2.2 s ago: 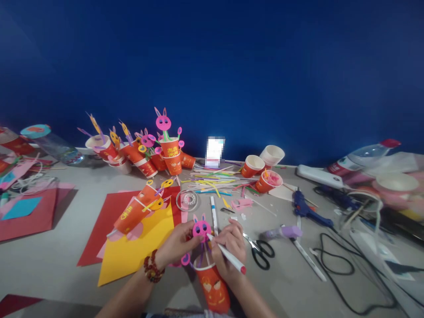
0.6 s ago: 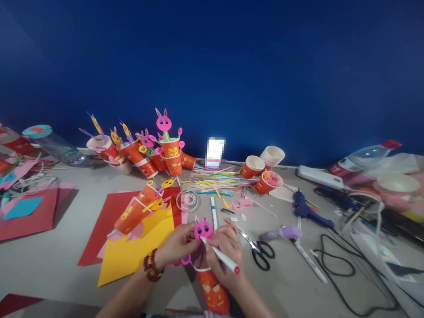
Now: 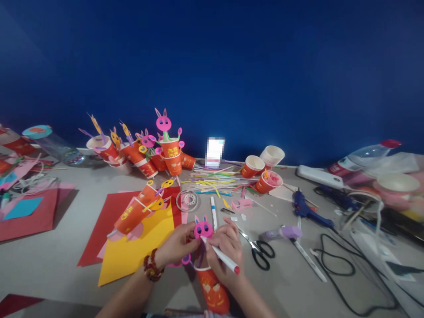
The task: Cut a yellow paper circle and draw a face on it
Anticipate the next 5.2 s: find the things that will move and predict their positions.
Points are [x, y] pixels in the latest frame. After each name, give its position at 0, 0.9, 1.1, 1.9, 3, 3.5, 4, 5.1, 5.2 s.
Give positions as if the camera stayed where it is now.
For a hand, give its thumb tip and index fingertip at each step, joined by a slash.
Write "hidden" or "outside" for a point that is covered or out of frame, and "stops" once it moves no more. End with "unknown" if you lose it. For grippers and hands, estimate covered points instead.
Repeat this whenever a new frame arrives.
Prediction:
red paper cup puppet with pink bunny: [210, 276] [210, 276] [210, 276] [209, 269] [208, 253] [198, 246] [198, 246] [198, 236] [198, 236]
white marker with red ends: [221, 255] [223, 256] [226, 259] outside outside hidden hidden [244, 279] [249, 277]
left hand: [201, 241]/[205, 238] [202, 242]/[205, 238] [203, 243]/[206, 240] [202, 240]/[200, 237] [206, 266]/[206, 241] [176, 247]/[176, 230] outside/[206, 237] [196, 243]/[174, 215] [197, 242]/[175, 214]
right hand: [212, 243]/[209, 249] [213, 244]/[210, 250] [215, 244]/[211, 251] [236, 252]/[236, 231] [210, 261]/[222, 232] [241, 263]/[224, 255] [218, 288]/[211, 294] [242, 239]/[226, 223] [239, 238]/[226, 224]

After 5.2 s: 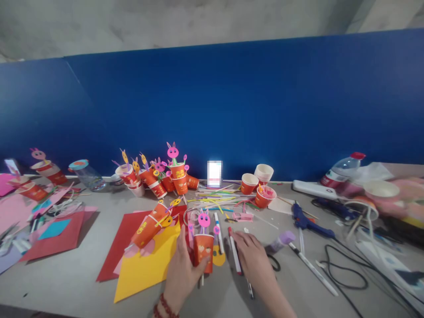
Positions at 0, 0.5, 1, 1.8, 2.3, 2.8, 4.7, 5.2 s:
red paper cup puppet with pink bunny: [204, 247] [205, 246] [205, 247] [141, 155] [154, 158] [160, 164] [156, 166] [156, 166]
red paper cup puppet with yellow bunny: [147, 230] [147, 230] [147, 230] [147, 230] [147, 230] [147, 230] [149, 189] [159, 187]
left hand: [204, 252]/[183, 227] [201, 256]/[180, 230] [197, 262]/[174, 227] [147, 156]/[124, 146] [158, 159]/[138, 150] [160, 161]/[140, 152] [160, 198]/[142, 191] [170, 195]/[147, 189]
right hand: [242, 248]/[229, 235] [212, 260]/[214, 243] [205, 263]/[209, 245] [209, 251]/[206, 238] [211, 251]/[206, 241] [212, 251]/[206, 241] [211, 253]/[206, 244] [211, 253]/[206, 245]

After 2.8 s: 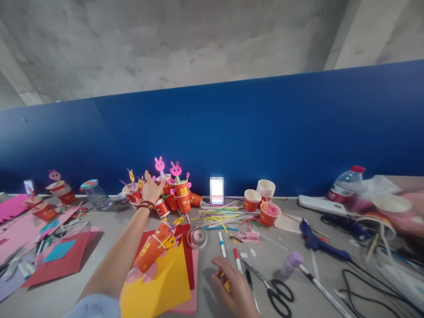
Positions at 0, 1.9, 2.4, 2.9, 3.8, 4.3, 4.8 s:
red paper cup puppet with yellow bunny: [150, 253] [153, 208] [163, 205] [164, 204] [164, 205] stops
white marker with blue band: [222, 245] [222, 245] [222, 245] [222, 245] [222, 245] [222, 245] [224, 254]
left hand: [165, 179]/[146, 171] [164, 217]/[147, 209] [173, 213]/[151, 207] [170, 215]/[152, 207] [172, 218]/[155, 208] unknown
right hand: [216, 275]/[210, 264] [215, 278]/[210, 267] [216, 278]/[210, 268] [216, 277]/[210, 267] [217, 277]/[210, 267] [216, 277]/[210, 269] [231, 262]/[227, 254]

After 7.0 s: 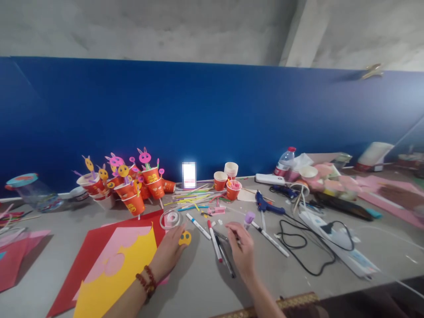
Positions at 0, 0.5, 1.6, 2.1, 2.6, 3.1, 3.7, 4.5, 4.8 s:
pink paper scrap with holes: [217, 209] [215, 207] [196, 245] [193, 253] [197, 262] [198, 261] [198, 261] [195, 259] [195, 265]
left hand: [184, 243]/[187, 226] [181, 240]/[182, 224] [195, 246]/[197, 248] [192, 256]/[194, 261] [184, 280]/[191, 264] [193, 306]/[200, 272] [185, 314]/[196, 281] [184, 272]/[178, 244] [186, 266]/[187, 245]
right hand: [230, 229]/[224, 227] [220, 217]/[214, 215] [204, 246]/[199, 245] [202, 255]/[196, 252] [210, 262]/[201, 256] [213, 269]/[204, 266] [218, 273]/[205, 270] [208, 261]/[198, 261] [208, 265]/[198, 267]

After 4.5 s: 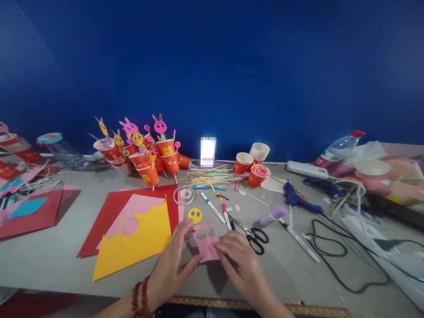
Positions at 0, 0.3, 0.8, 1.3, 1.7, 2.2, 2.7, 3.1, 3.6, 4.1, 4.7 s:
pink paper scrap with holes: [207, 244] [207, 249] [208, 248] [207, 245] [210, 245] [209, 245] [205, 253] [224, 192] stops
pink paper sheet: [131, 216] [131, 216] [131, 216] [131, 216] [131, 216] [131, 216] [131, 216] [131, 216] [131, 216] [126, 217] [194, 240]
left hand: [195, 253]/[191, 225] [198, 248]/[200, 227] [199, 247]/[211, 232] [200, 245]/[207, 227] [199, 250]/[216, 242] [200, 252]/[214, 246] [198, 250]/[200, 223] [176, 231]/[175, 208] [158, 224]/[152, 208] [163, 225]/[154, 212] [152, 221]/[155, 209]
right hand: [223, 251]/[212, 249] [222, 255]/[212, 255] [223, 249]/[213, 250] [223, 249]/[210, 242] [218, 247]/[212, 247] [219, 245]/[214, 243] [215, 255]/[206, 247] [231, 202]/[227, 186] [167, 204]/[164, 201] [150, 203]/[150, 198] [227, 228]/[224, 210]

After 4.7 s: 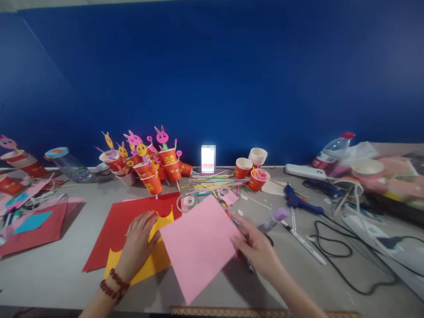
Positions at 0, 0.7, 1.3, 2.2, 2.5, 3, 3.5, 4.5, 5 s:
pink paper sheet: [201, 246] [222, 273] [221, 271] [223, 267] [225, 263] [221, 264] [227, 254] stops
yellow paper sheet with cutouts: [142, 252] [144, 254] [144, 254] [141, 243] [140, 237] stops
black-handled scissors: [266, 238] [266, 238] [266, 238] [266, 238] [266, 238] [266, 238] [266, 238] [254, 222] [253, 222]
left hand: [157, 230]/[159, 218] [202, 294]/[210, 258] [196, 286]/[208, 259] [167, 254]/[172, 236] [165, 251]/[172, 237] [179, 263]/[186, 239] [203, 291]/[217, 264] [208, 281]/[218, 256] [208, 278]/[219, 253]
right hand: [232, 233]/[228, 215] [247, 295]/[237, 280] [243, 263]/[234, 247] [249, 263]/[234, 244] [250, 260]/[235, 241] [244, 262]/[230, 241] [250, 260]/[239, 239] [252, 239]/[242, 227] [257, 242]/[244, 231]

